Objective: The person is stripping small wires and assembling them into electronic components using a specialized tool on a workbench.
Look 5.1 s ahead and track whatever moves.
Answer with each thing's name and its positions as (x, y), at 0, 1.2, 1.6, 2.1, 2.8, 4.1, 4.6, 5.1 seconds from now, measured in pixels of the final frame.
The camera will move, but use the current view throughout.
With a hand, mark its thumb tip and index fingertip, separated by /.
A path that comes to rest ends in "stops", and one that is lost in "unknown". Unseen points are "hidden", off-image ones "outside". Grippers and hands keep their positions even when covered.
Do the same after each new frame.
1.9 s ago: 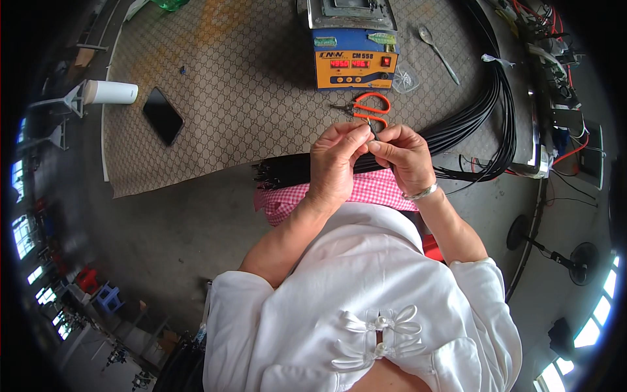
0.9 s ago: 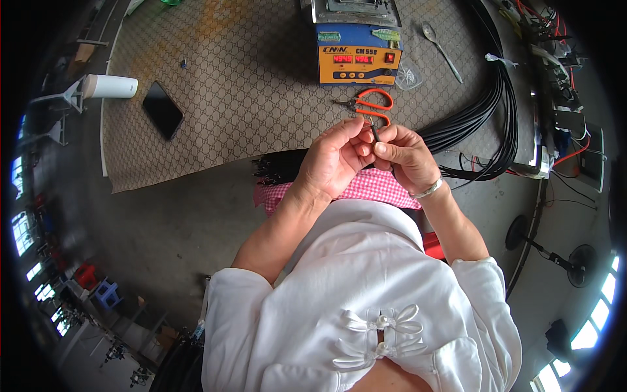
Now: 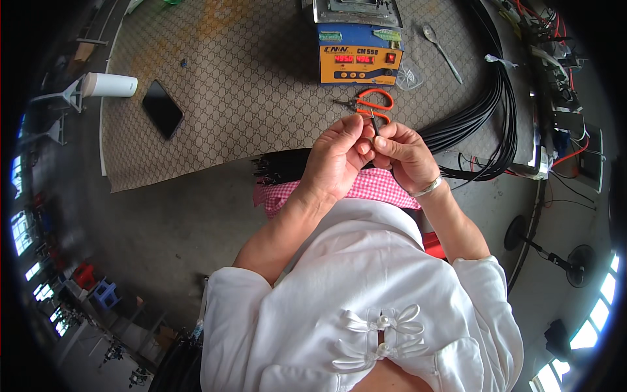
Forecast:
black cable with stripped end: (376, 129) (376, 135) (373, 139) (375, 135) (376, 131) (375, 128) (382, 123) (422, 82)
right hand: (382, 137)/(382, 138) (388, 138)/(383, 143) (385, 141)/(381, 147) (388, 137)/(382, 145) (386, 137)/(382, 142) (385, 131)/(381, 138) (395, 128)/(389, 133) (429, 87)/(430, 86)

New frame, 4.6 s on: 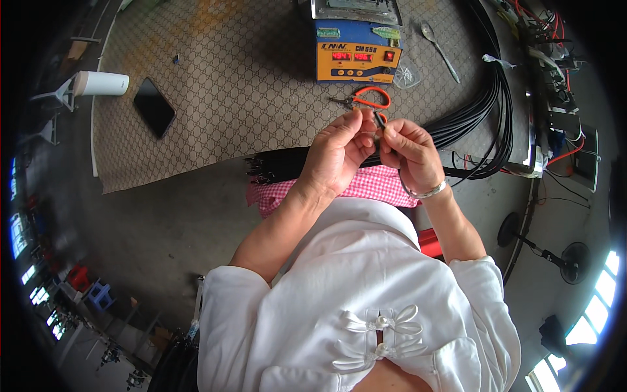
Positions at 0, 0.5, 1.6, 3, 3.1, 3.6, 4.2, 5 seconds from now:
black cable with stripped end: (380, 122) (419, 80) (427, 78) (385, 2) (380, 0) outside stops
left hand: (354, 111)/(367, 118) (350, 124)/(360, 123) (353, 134)/(359, 133) (340, 129)/(345, 127) stops
right hand: (393, 127)/(387, 132) (426, 86)/(427, 85) (430, 79)/(432, 78) (392, 4)/(391, 2) (389, 3)/(387, 1) (385, 0)/outside outside outside

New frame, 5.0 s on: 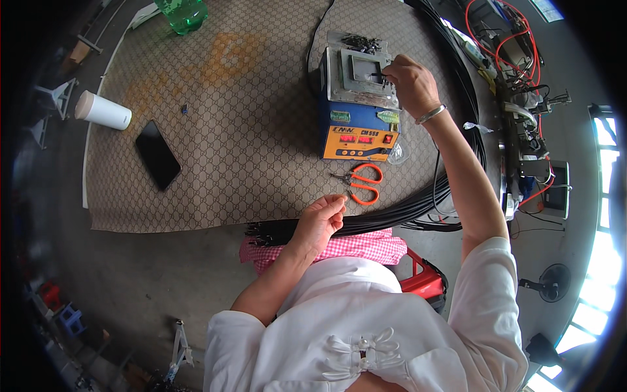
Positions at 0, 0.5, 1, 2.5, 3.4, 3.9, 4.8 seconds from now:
black cable with stripped end: (380, 75) (383, 72) (383, 78) (380, 74) (379, 76) (388, 77) (394, 139)
right hand: (393, 73)/(388, 73) (393, 72)/(389, 70) (393, 81)/(391, 78) (389, 66)/(386, 68) (388, 72)/(385, 73) (399, 79)/(392, 77) (409, 140)/(399, 140)

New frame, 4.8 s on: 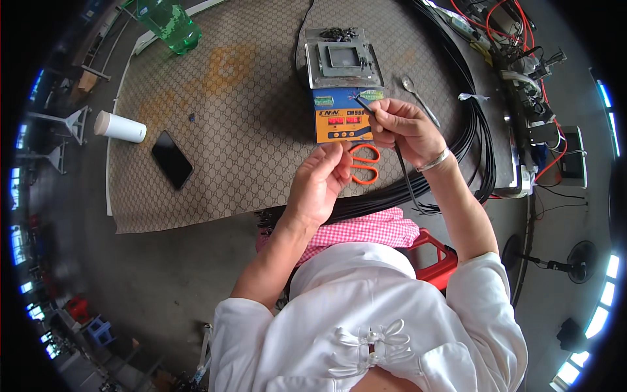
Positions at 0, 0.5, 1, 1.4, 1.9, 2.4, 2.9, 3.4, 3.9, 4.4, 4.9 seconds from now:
black cable with stripped end: (369, 111) (366, 130) (373, 136) (365, 150) (359, 148) (356, 148) (365, 156) (372, 164) (428, 210) hidden hidden
left hand: (334, 146)/(347, 146) (338, 113)/(355, 124) (356, 131)/(364, 132) (353, 141)/(362, 140) (339, 144)/(348, 142) (336, 144)/(347, 141) (336, 140)/(354, 147) (349, 141)/(365, 152) (353, 166)/(362, 169) (368, 183)/(375, 184) (387, 207)/(386, 186)
right hand: (383, 109)/(374, 111) (381, 133)/(372, 132) (388, 141)/(377, 140) (376, 154)/(368, 153) (367, 156)/(368, 153) (364, 157)/(365, 154) (372, 166)/(373, 161) (380, 175)/(382, 168) (430, 222)/(430, 217) (461, 146)/(458, 156) (489, 128)/(489, 137)

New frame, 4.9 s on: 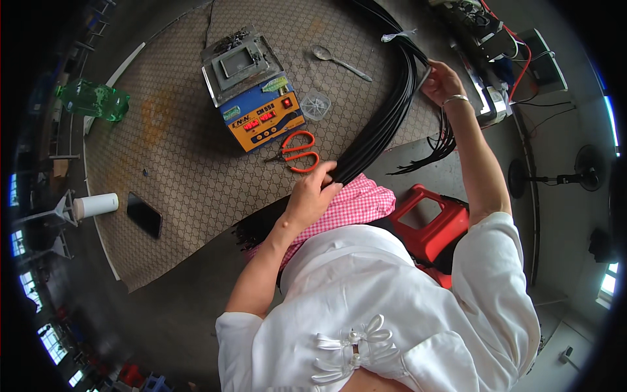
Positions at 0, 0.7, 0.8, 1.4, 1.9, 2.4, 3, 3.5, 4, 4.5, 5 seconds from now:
black cable with stripped end: hidden (314, 200) (314, 204) (305, 212) (304, 195) (308, 199) (306, 189) (306, 184) (305, 182) stops
left hand: (338, 186)/(331, 165) (284, 222)/(288, 221) (280, 231)/(286, 229) (300, 218)/(296, 211) (290, 201)/(291, 191) (285, 193)/(289, 191) (291, 189)/(294, 184) (292, 183)/(295, 179) (289, 185)/(289, 178) (286, 180)/(287, 176) (275, 176)/(286, 177)
right hand: (429, 61)/(434, 71) (345, 184)/(344, 179) (354, 181)/(354, 176) (316, 212)/(311, 206) (315, 197)/(316, 196) (321, 191)/(320, 202) (318, 189)/(319, 192) (317, 181)/(313, 192) (315, 186)/(318, 182) stops

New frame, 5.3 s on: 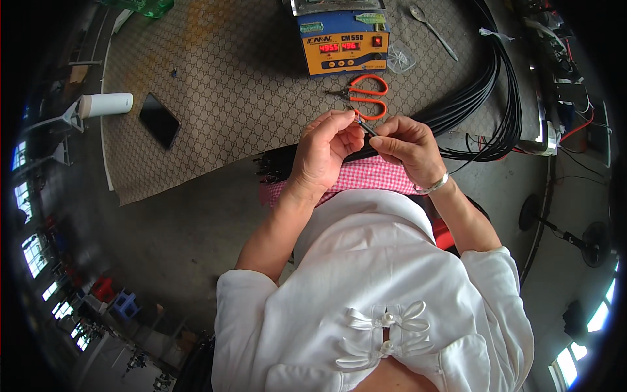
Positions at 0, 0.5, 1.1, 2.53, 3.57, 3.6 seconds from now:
black cable with stripped end: (368, 129) (368, 130) (375, 126) (370, 125) (378, 121) (381, 117)
right hand: (377, 140)/(380, 138) (377, 141)/(379, 137) (389, 127)/(380, 137) (383, 128)/(376, 136) (393, 123)/(383, 133) (397, 119)/(387, 126)

